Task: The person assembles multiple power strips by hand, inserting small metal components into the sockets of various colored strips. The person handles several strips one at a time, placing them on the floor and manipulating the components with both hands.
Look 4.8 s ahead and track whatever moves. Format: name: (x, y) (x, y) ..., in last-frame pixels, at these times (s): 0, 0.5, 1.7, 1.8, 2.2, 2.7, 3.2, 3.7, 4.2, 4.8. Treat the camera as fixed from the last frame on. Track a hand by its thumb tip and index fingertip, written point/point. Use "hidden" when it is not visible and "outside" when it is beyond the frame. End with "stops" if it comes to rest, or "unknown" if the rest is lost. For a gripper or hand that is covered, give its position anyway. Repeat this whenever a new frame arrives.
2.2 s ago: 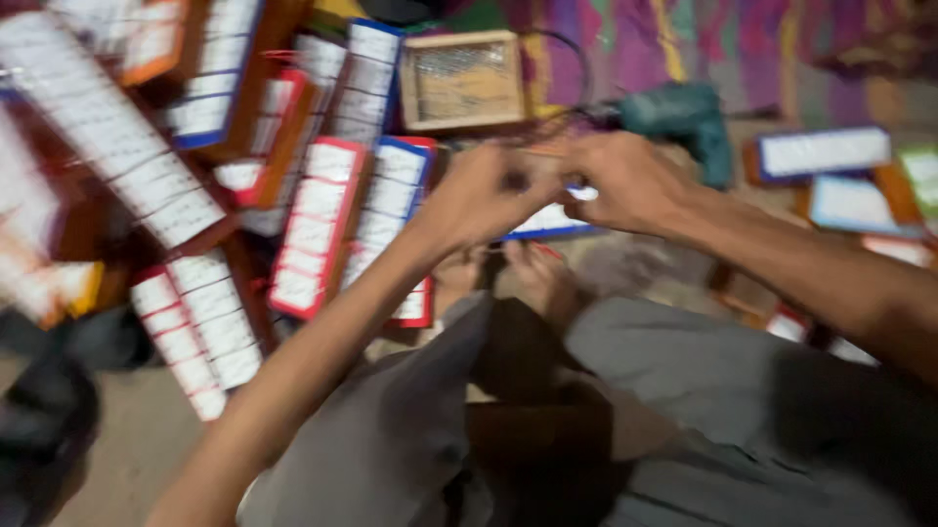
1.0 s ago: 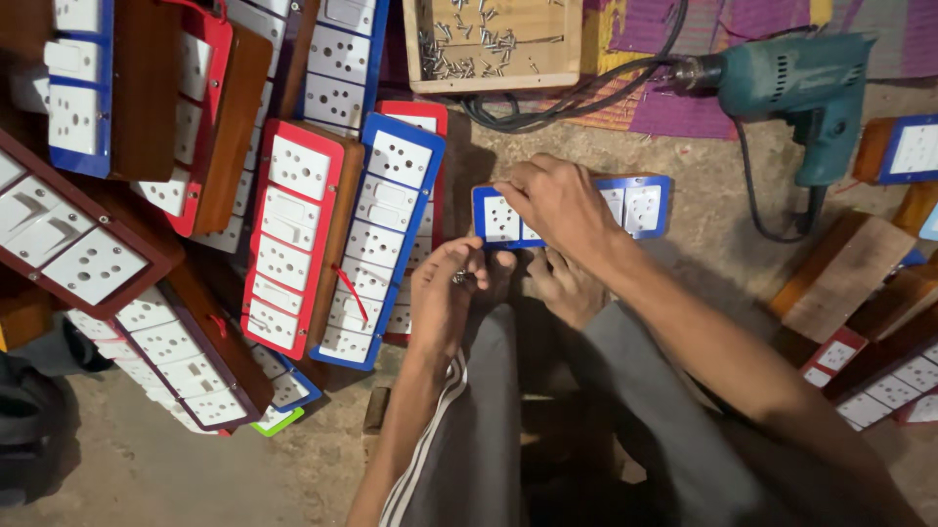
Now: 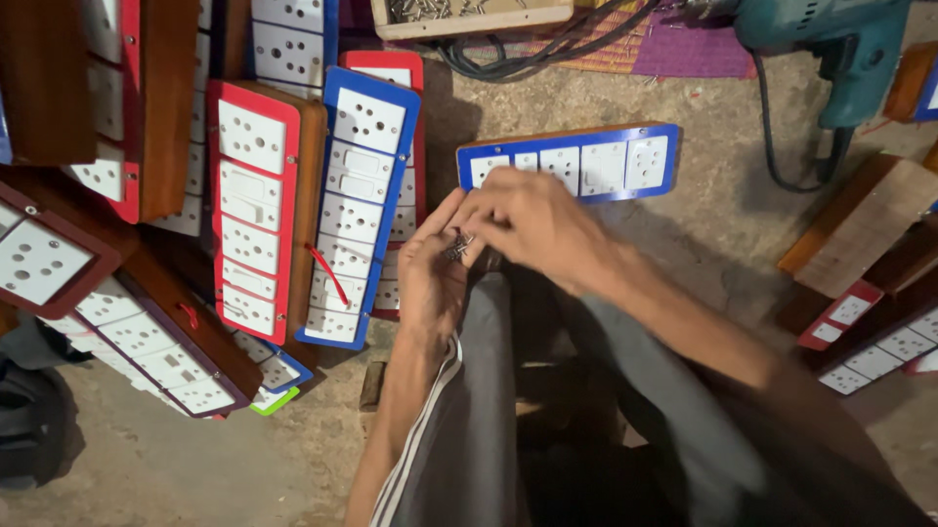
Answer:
left hand: (452, 234)/(463, 194) (460, 235)/(474, 208) (462, 229)/(472, 210) (463, 228)/(471, 210) (464, 227)/(469, 210) (469, 232)/(467, 205) (478, 237)/(478, 208) (489, 237)/(499, 220) (482, 218)/(485, 221) (490, 217)/(492, 220)
right hand: (474, 231)/(469, 216) (512, 213)/(507, 198) (508, 215)/(507, 211) (513, 218)/(505, 204) (520, 223)/(521, 221) (519, 227)/(532, 228) (533, 236)/(528, 218) (601, 214)/(607, 204) (646, 201)/(647, 197) (644, 197)/(655, 194)

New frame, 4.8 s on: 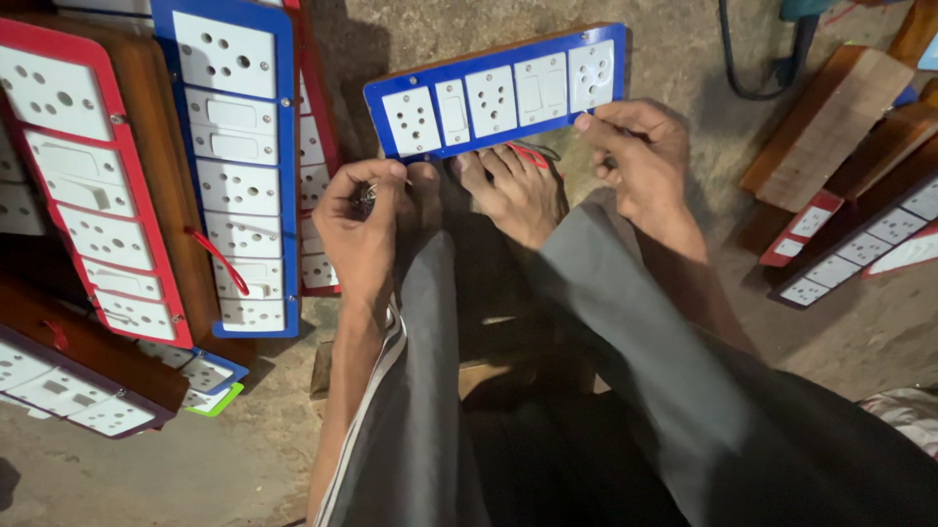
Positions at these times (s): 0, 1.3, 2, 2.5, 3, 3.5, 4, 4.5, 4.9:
blue five-module power strip: (497, 97) (490, 85) (501, 78) hidden hidden hidden outside stops
purple six-module power strip: (868, 243) (868, 243) (868, 243) (868, 243) (919, 218) outside (496, 139) (474, 130) (474, 130)
handful of small metal screws: (365, 196) hidden hidden hidden hidden hidden (294, 260) (337, 249) (362, 242)
left hand: (395, 172)/(400, 175) (469, 151)/(420, 82) (451, 222)/(372, 114) (408, 182)/(434, 185) (329, 166)/(362, 167) (244, 211)/(296, 222) (188, 233)/(301, 178) (331, 195)/(419, 177) (348, 195)/(382, 191)
right hand: (584, 125)/(596, 120) (578, 113)/(597, 88) (817, 163)/(825, 144) (754, 175)/(863, 159) (848, 204)/outside (900, 259)/outside (501, 180)/(493, 75) (405, 266)/(374, 244) (410, 248)/(389, 236)

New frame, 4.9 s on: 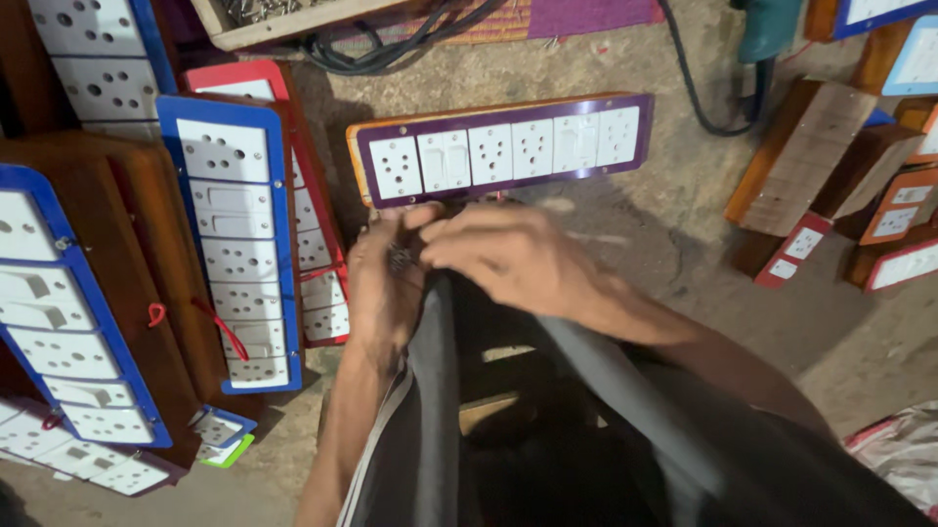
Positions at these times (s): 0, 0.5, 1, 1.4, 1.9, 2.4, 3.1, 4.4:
purple six-module power strip: (506, 151) (506, 156) (504, 160) (493, 134) stops
handful of small metal screws: (400, 259) (425, 259) (449, 258) (468, 258) (401, 243) hidden hidden hidden
left hand: (387, 216)/(416, 211) (383, 200)/(353, 166) (407, 220)/(364, 177) (451, 223)/(487, 231) (383, 213)/(412, 234) (390, 183)/(415, 196) (369, 107)/(400, 132) (373, 116)/(407, 102)
right hand: (449, 260)/(431, 249) (669, 124)/(668, 120) (629, 140)/(628, 129) (503, 260)/(499, 232) (609, 140)/(607, 126) (613, 48)/(635, 51) outside (491, 44)/(488, 3)

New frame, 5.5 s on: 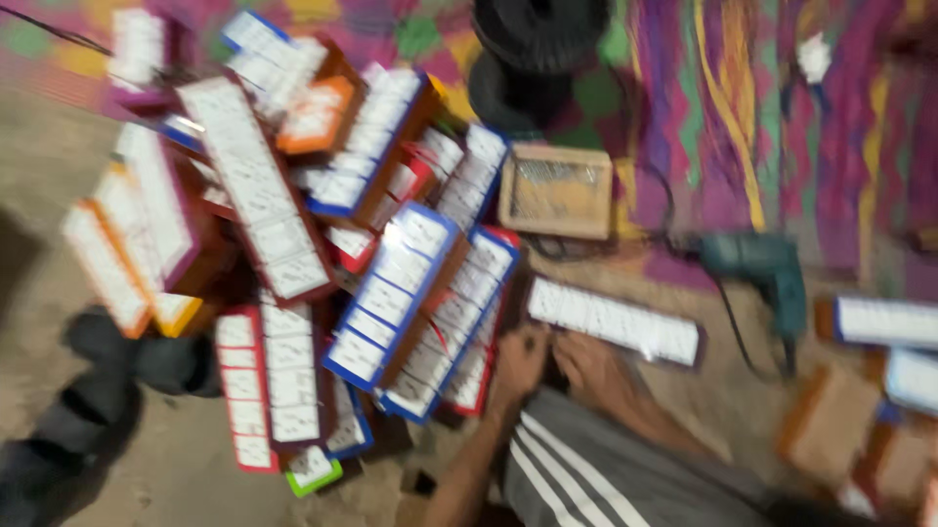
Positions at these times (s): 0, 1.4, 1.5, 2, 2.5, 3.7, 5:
left hand: (543, 323)/(545, 329) (531, 337)/(543, 337) (529, 338)/(542, 337) (530, 339)/(541, 338) (532, 338)/(540, 336) (544, 330)/(555, 330) (539, 322)/(538, 317)
right hand: (559, 355)/(551, 341) (569, 306)/(568, 298) (571, 306)/(569, 298) (565, 309)/(569, 310) (566, 318)/(569, 301) (577, 311)/(577, 290) (572, 325)/(572, 310)

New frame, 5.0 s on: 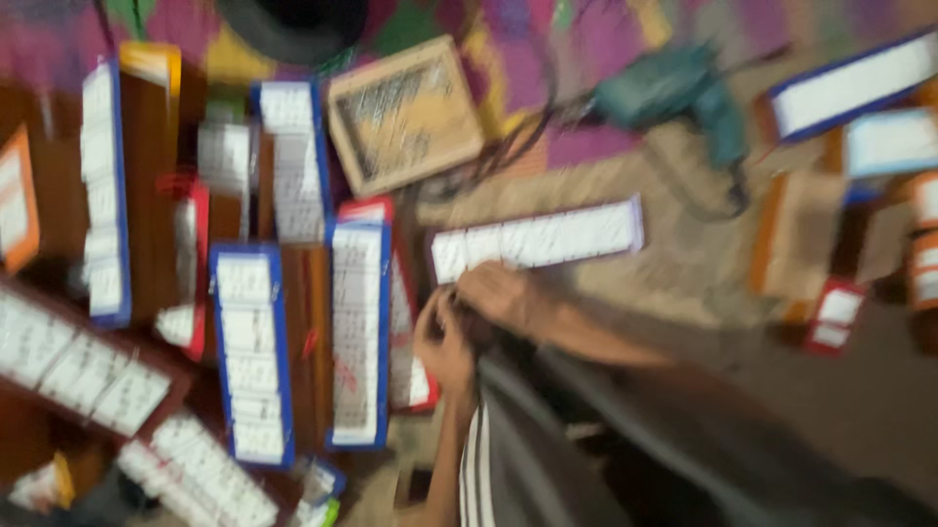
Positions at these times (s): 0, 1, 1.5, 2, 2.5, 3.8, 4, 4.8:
left hand: (446, 296)/(447, 285) (450, 278)/(433, 261) (452, 278)/(435, 256) (457, 276)/(452, 259) (451, 272)/(457, 256) (466, 287)/(479, 263) (471, 286)/(482, 264) (444, 292)/(462, 288)
right hand: (471, 296)/(463, 282) (473, 286)/(471, 277) (466, 272)/(454, 258) (480, 265)/(483, 251) (482, 257)/(490, 237) (489, 315)/(474, 304) (493, 317)/(481, 307) (604, 234)/(616, 218)

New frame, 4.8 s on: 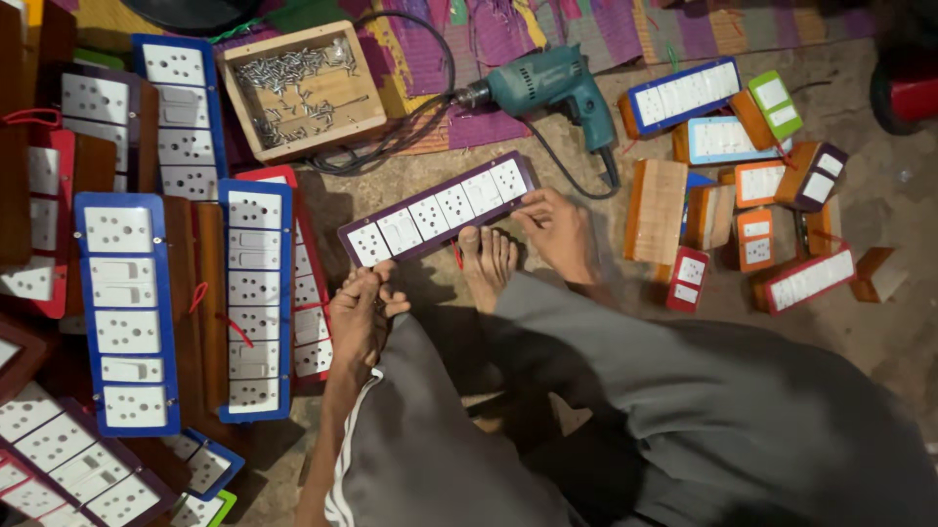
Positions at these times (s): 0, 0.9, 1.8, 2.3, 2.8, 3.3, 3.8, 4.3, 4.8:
right hand: (519, 215)/(528, 201) (517, 206)/(521, 193) (517, 194)/(525, 203) (514, 202)/(524, 182) (513, 197)/(526, 175) (514, 200)/(523, 178) (512, 197)/(526, 176) (511, 197)/(523, 177) (512, 207)/(528, 187)

